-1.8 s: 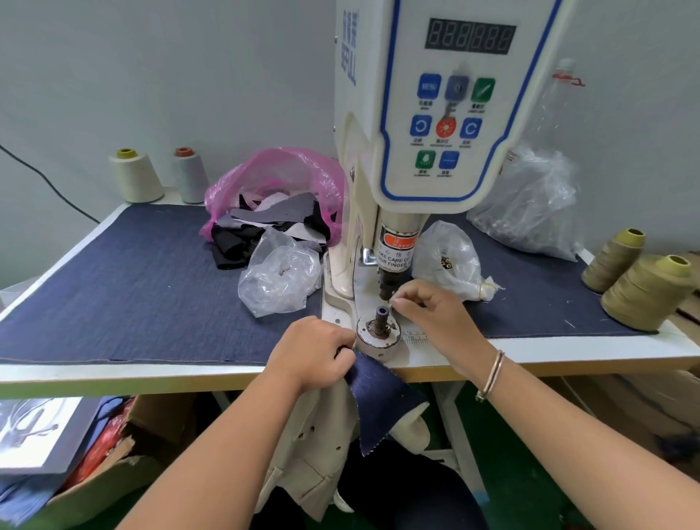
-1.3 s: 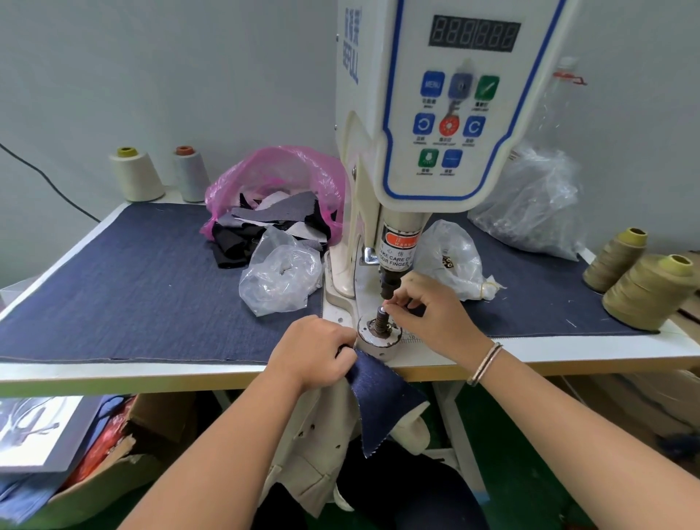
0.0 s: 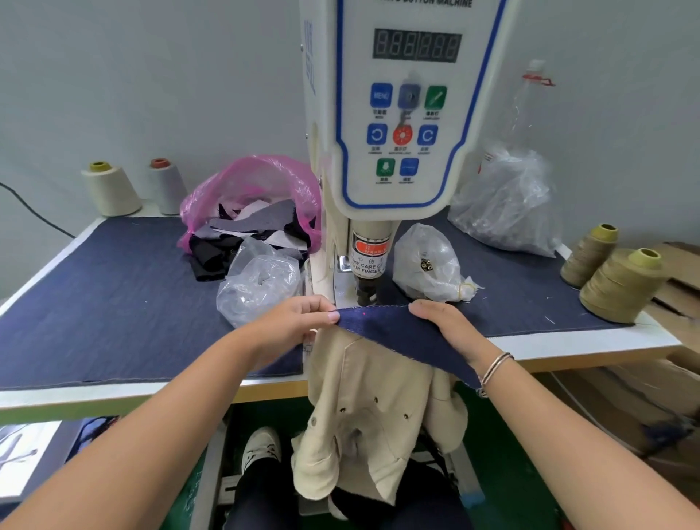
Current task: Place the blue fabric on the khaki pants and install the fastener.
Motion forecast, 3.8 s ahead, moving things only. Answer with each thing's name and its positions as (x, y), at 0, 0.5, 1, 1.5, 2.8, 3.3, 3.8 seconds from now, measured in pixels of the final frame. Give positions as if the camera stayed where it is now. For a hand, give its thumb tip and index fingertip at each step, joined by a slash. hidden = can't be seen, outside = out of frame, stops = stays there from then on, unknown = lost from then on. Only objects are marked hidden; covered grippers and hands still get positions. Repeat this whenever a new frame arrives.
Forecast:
khaki pants: (370, 410) (376, 411) (378, 411) (337, 435) (234, 369) (223, 352) (96, 337)
dark blue fabric piece: (405, 333) (405, 330) (406, 332) (394, 367) (358, 408) (338, 418) (230, 385)
small metal fastener: hidden hidden (362, 319) (360, 288) hidden (348, 466) hidden
left hand: (338, 318)/(336, 324) (338, 316)/(341, 320) (340, 321)/(339, 327) (334, 297)/(350, 283) (155, 281)/(192, 263) (133, 345)/(145, 361) (66, 238)/(86, 239)
right hand: (405, 305)/(406, 316) (403, 302)/(401, 314) (400, 309)/(405, 319) (381, 320)/(360, 321) (185, 200)/(212, 237) (196, 125)/(217, 194) (54, 230)/(54, 223)

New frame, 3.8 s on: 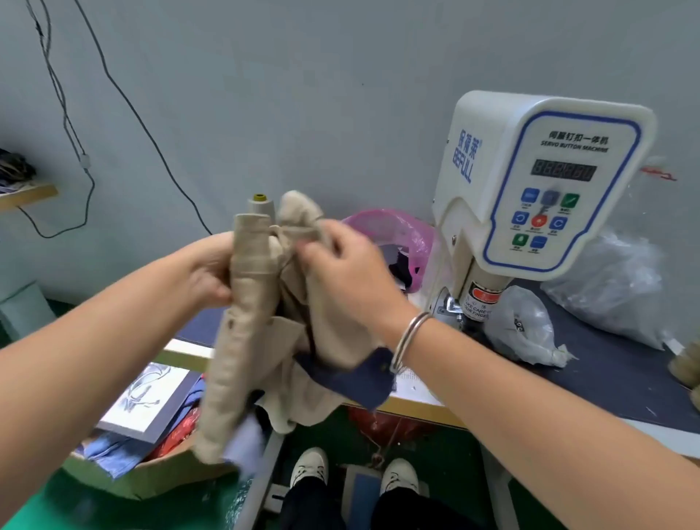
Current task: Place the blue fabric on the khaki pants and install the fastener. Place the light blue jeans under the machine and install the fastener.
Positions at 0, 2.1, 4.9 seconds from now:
khaki pants: (279, 317) (264, 299) (264, 299)
dark blue fabric piece: (355, 377) (236, 344) hidden

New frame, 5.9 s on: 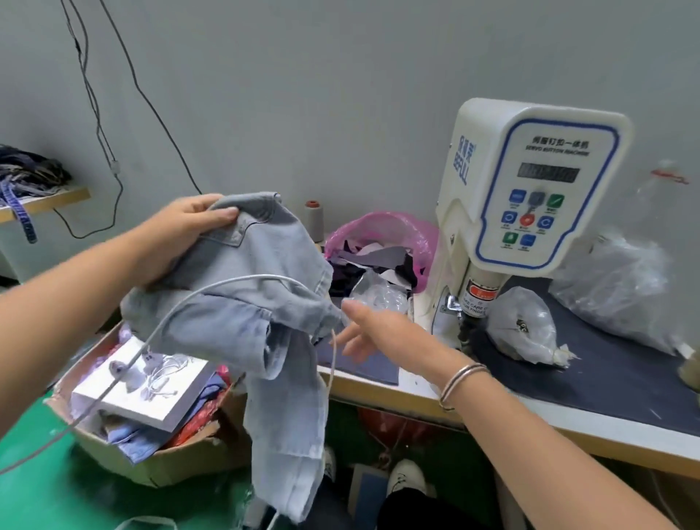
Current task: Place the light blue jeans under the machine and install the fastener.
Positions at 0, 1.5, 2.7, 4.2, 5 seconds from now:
light blue jeans: (257, 317) (286, 258) (289, 293) (298, 297) (298, 297)
left hand: (238, 212)/(251, 210) (249, 136)/(227, 110) (347, 300)/(361, 277) (356, 326)/(363, 321) (360, 322)/(361, 321)
right hand: (347, 296)/(331, 345) (339, 226)/(334, 235) (406, 367)/(392, 371) (516, 315)/(518, 317) (460, 340)/(456, 348)

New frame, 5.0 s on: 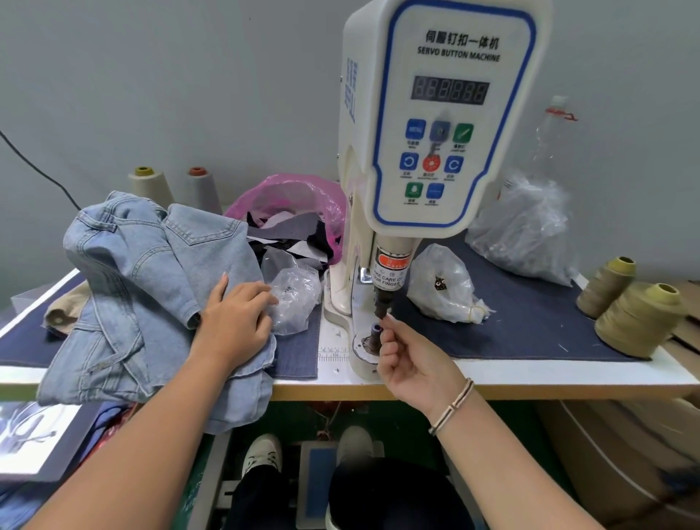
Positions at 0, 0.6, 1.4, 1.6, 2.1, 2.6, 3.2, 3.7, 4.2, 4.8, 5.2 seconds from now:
small metal fastener: hidden hidden hidden hidden hidden hidden (269, 276) (355, 317) (366, 328) (368, 326) (380, 325)
left hand: (265, 313)/(270, 309) (266, 314)/(271, 310) (281, 288)/(289, 291) (276, 287)/(279, 300) (272, 289)/(282, 292) (276, 286)/(281, 292) (268, 279)/(269, 280) (350, 321)/(354, 324) (364, 326)/(370, 323) (369, 329)/(369, 325) (308, 308)/(314, 306)
right hand: (379, 316)/(375, 327) (385, 313)/(376, 315) (420, 313)/(407, 310) (420, 312)/(406, 310) (419, 312)/(406, 312) (418, 311)/(406, 310) (418, 314)/(407, 311) (379, 343)/(368, 344) (360, 336)/(356, 339) (363, 333)/(360, 333) (378, 332)/(378, 335)

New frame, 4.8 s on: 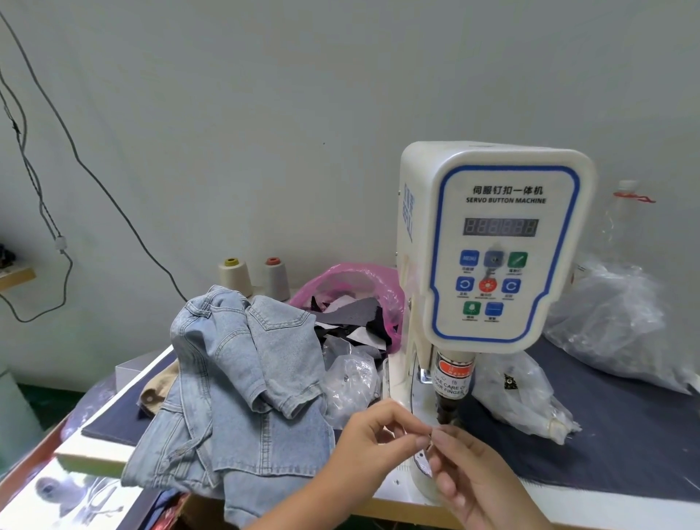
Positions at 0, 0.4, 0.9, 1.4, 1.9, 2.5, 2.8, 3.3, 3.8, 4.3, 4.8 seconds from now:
light blue jeans: (238, 393) (238, 393) (238, 393) (238, 393) (238, 393) (250, 398) (257, 394) (260, 412) (250, 396) (259, 418) (311, 501)
left hand: (431, 442)/(431, 436) (367, 404)/(373, 403) (355, 420)/(366, 420) (352, 420)/(364, 423) (347, 401)/(360, 404) (233, 353)/(231, 353) (245, 313)/(255, 295) (303, 346)/(338, 336) (198, 304)/(226, 306) (203, 143)/(217, 149) (344, 307)/(359, 311)
right hand: (425, 444)/(421, 443) (442, 441)/(442, 446) (440, 435)/(446, 440) (437, 440)/(431, 442) (481, 441)/(480, 449) (481, 435)/(479, 440) (485, 441)/(481, 445) (303, 389)/(329, 313) (305, 286)/(280, 281) (366, 289)/(327, 292) (360, 403)/(386, 312)

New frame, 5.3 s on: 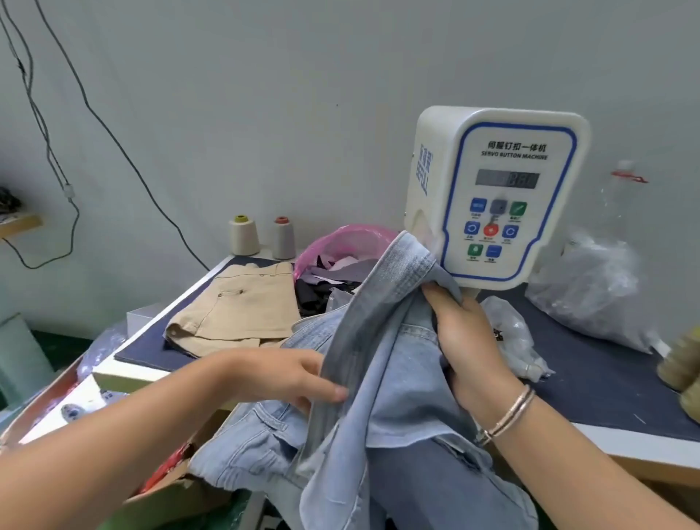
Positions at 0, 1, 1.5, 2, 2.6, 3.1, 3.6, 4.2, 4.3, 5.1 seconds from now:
light blue jeans: (372, 404) (370, 432) (361, 410) (384, 407) (428, 471) (436, 464) (459, 479) (461, 462) (458, 459) (447, 459)
left hand: (346, 397)/(351, 401) (390, 320)/(407, 320) (346, 301)/(382, 300) (376, 278)/(421, 281) (409, 436)/(433, 417) (438, 385)/(443, 386) (431, 419)/(445, 380) (423, 389)/(426, 393) (423, 388)/(427, 390) (424, 379)/(418, 371)
right hand: (422, 274)/(411, 274) (416, 292)/(396, 315) (403, 358)/(396, 327) (400, 428)/(390, 299) (440, 429)/(416, 389) (439, 432)/(435, 411) (451, 392)/(450, 408) (457, 373)/(455, 383) (456, 369)/(452, 377) (455, 374)/(449, 373)

